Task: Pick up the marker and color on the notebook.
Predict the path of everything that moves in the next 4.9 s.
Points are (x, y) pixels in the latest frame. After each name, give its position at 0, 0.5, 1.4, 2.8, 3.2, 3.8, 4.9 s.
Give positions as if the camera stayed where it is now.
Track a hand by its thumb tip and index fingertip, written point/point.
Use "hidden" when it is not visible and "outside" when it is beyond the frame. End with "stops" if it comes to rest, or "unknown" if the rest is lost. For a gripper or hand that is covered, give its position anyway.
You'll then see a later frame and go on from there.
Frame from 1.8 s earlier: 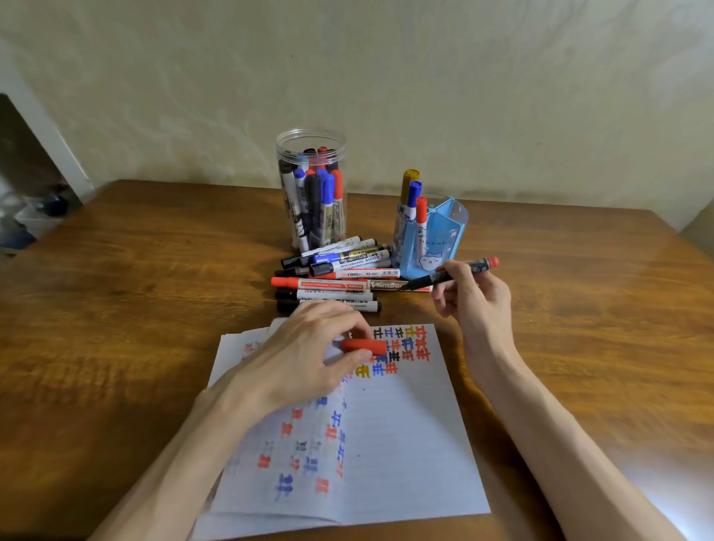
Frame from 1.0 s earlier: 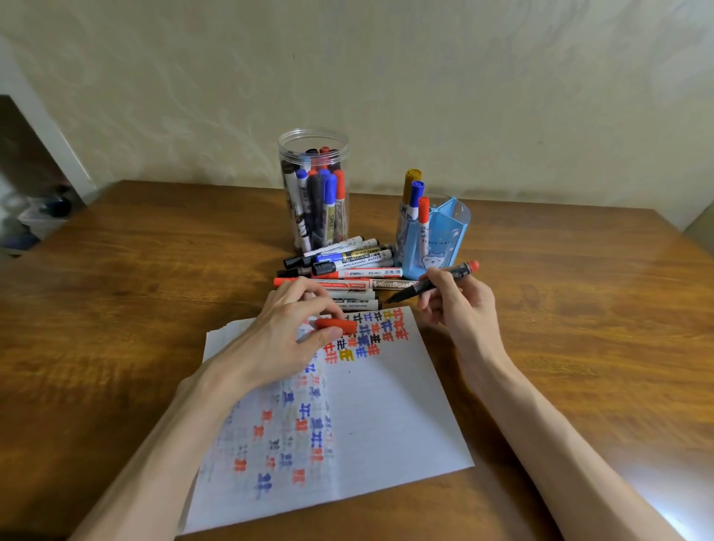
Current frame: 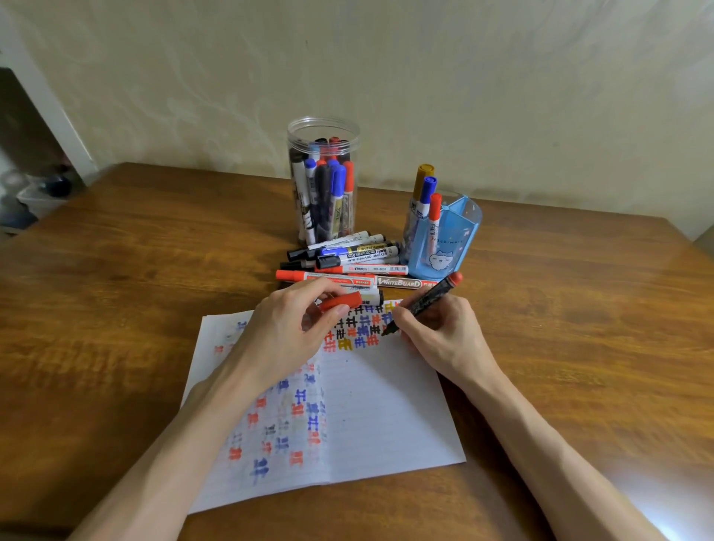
red marker with black barrel: (424, 301) (422, 303) (424, 303) (412, 302) (405, 303) (381, 314) hidden
left hand: (347, 308)/(347, 288) (345, 308)/(346, 289) (345, 310)/(346, 290) (351, 327)/(357, 303) (349, 320)/(353, 298) (340, 305)/(344, 294) outside
right hand: (397, 309)/(400, 321) (392, 313)/(397, 323) (394, 312)/(398, 323) (388, 308)/(382, 301) (398, 307)/(396, 299) (368, 321)/(369, 308) (132, 390)/(79, 398)

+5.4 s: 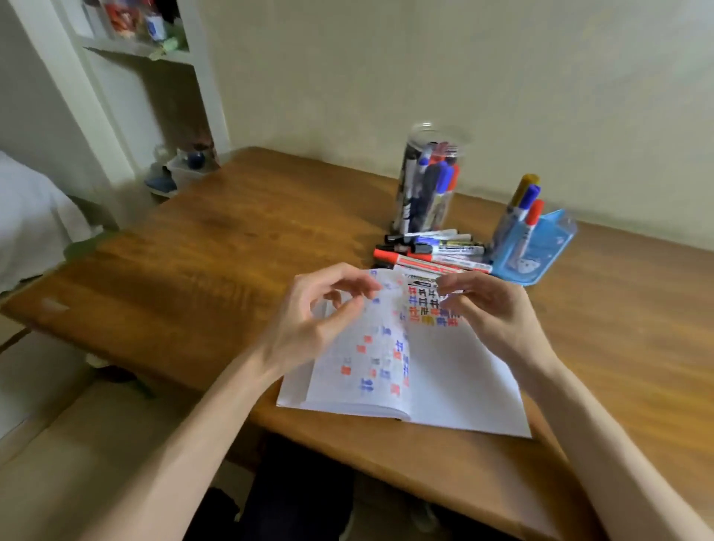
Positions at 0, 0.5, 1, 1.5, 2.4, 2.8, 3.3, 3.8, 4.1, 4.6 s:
black whiteboard marker with white barrel: (422, 282) (422, 282) (452, 270) (483, 279) (558, 279) (519, 298) stops
black marker cap: hidden hidden (408, 270) (427, 277) (408, 257) (421, 271) stops
left hand: (370, 298)/(382, 289) (439, 265)/(458, 264) (431, 267)/(443, 251) (451, 283)/(448, 264) (415, 257)/(420, 254) (432, 278)/(432, 262) stops
right hand: (453, 299)/(442, 291) (462, 296)/(467, 278) (493, 269)/(498, 266) (473, 272)/(466, 275) (528, 271)/(522, 287) (483, 303)/(481, 305) (482, 301)/(479, 305) (485, 302)/(484, 310) stops

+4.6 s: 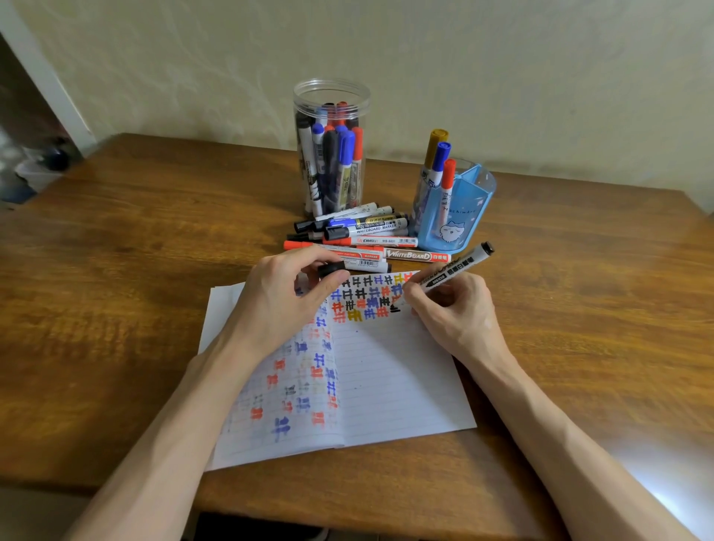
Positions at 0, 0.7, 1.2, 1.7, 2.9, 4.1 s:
black whiteboard marker with white barrel: (445, 274) (447, 273) (451, 271) (458, 263) (399, 288) (447, 160)
black marker cap: (331, 269) (332, 269) (331, 267) (346, 277) (337, 278) (412, 113)
left hand: (344, 275)/(345, 255) (345, 275)/(345, 255) (343, 274)/(345, 254) (351, 288)/(360, 259) (343, 288)/(350, 268) (424, 130)/(422, 119)
right hand: (408, 285)/(409, 298) (407, 286)/(409, 298) (415, 284)/(415, 298) (422, 268)/(421, 269) (401, 286)/(396, 284) (460, 236)/(489, 197)

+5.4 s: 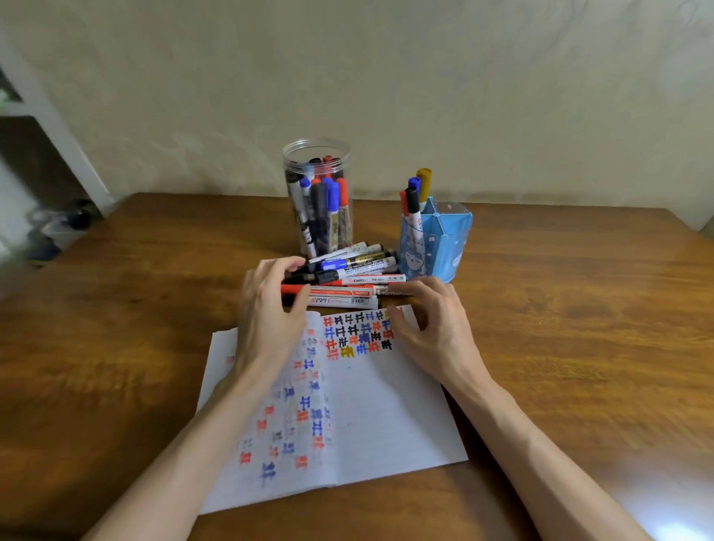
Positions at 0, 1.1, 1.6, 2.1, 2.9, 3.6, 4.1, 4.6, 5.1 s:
black marker with white barrel: (365, 269) (405, 290) (407, 298) (443, 299) stops
black marker cap: (328, 276) (348, 302) (348, 312) (327, 313) (328, 315) (326, 313) (323, 308) stops
left hand: (309, 286)/(304, 263) (347, 313)/(351, 289) (357, 318)/(370, 302) (342, 321)/(346, 299) (339, 324)/(345, 300) (338, 320)/(342, 296) (336, 315)/(340, 293) stops
right hand: (392, 308)/(392, 286) (390, 285)/(384, 317) (378, 298)/(377, 317) (410, 303)/(411, 311) (403, 315)/(407, 325) (411, 315)/(416, 326) stops

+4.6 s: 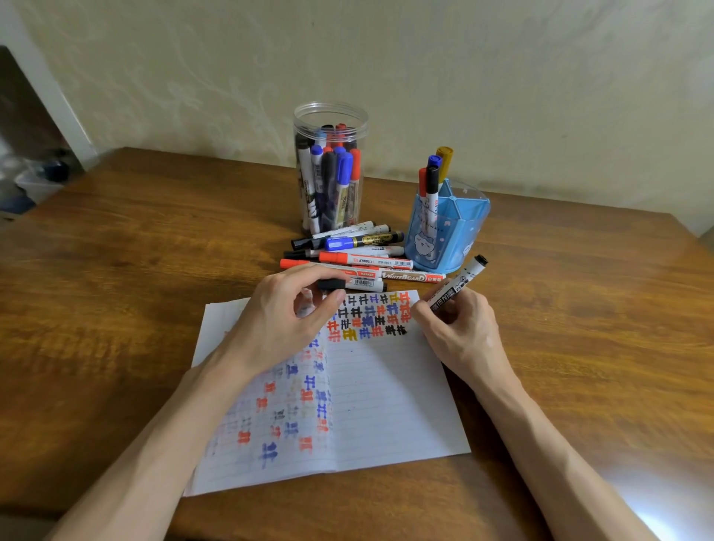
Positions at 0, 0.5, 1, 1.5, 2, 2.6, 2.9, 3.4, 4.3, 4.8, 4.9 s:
black marker with white barrel: (450, 289) (451, 287) (443, 285) (416, 303) (398, 306) (399, 306) (401, 265) (453, 189) (434, 219) stops
black marker cap: (331, 284) (333, 284) (351, 296) (351, 298) (343, 297) (346, 297) (361, 253) (422, 152) (442, 188) stops
left hand: (342, 292)/(349, 271) (339, 291)/(349, 268) (352, 304)/(356, 287) (351, 305)/(357, 285) (345, 307)/(355, 282) (350, 307)/(358, 287) (366, 266)/(368, 249) (432, 161)/(428, 142) (412, 194)/(436, 151) (320, 276)/(312, 254) (319, 277)/(311, 255)
right hand: (416, 302)/(422, 313) (418, 300)/(423, 311) (409, 284)/(408, 288) (398, 295)/(387, 290) (401, 306)/(392, 298) (399, 306)/(390, 296) (445, 262)/(443, 257) (438, 269)/(479, 229) (438, 276)/(473, 237) (427, 286)/(438, 258) (426, 286)/(435, 261)

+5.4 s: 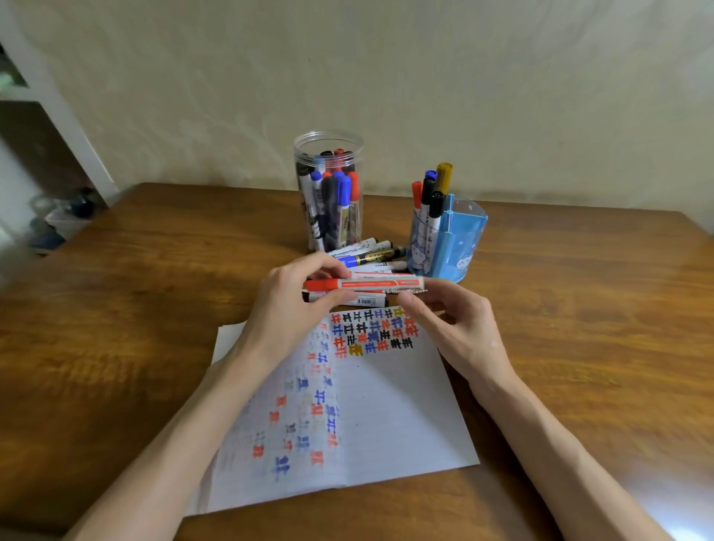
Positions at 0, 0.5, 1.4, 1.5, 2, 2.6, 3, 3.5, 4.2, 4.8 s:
red marker with red and white barrel: (377, 284) (434, 296) (462, 283) (459, 292) (461, 297) (461, 298) (463, 296) (460, 297) (463, 299) (467, 297)
bright red marker cap: (320, 286) (377, 309) (356, 303) (357, 309) (355, 319) stops
left hand: (359, 296)/(352, 277) (389, 317)/(389, 299) (357, 306)/(369, 296) (367, 313)/(375, 294) (368, 325)/(371, 305) stops
right hand: (406, 296)/(405, 285) (411, 291)/(407, 303) (447, 272)/(439, 296) (439, 281)/(431, 300) (431, 294)/(434, 303) (425, 307)/(427, 306) (429, 310)/(433, 310) (425, 314)/(430, 314) (427, 310)/(429, 309) (432, 305)/(435, 305)

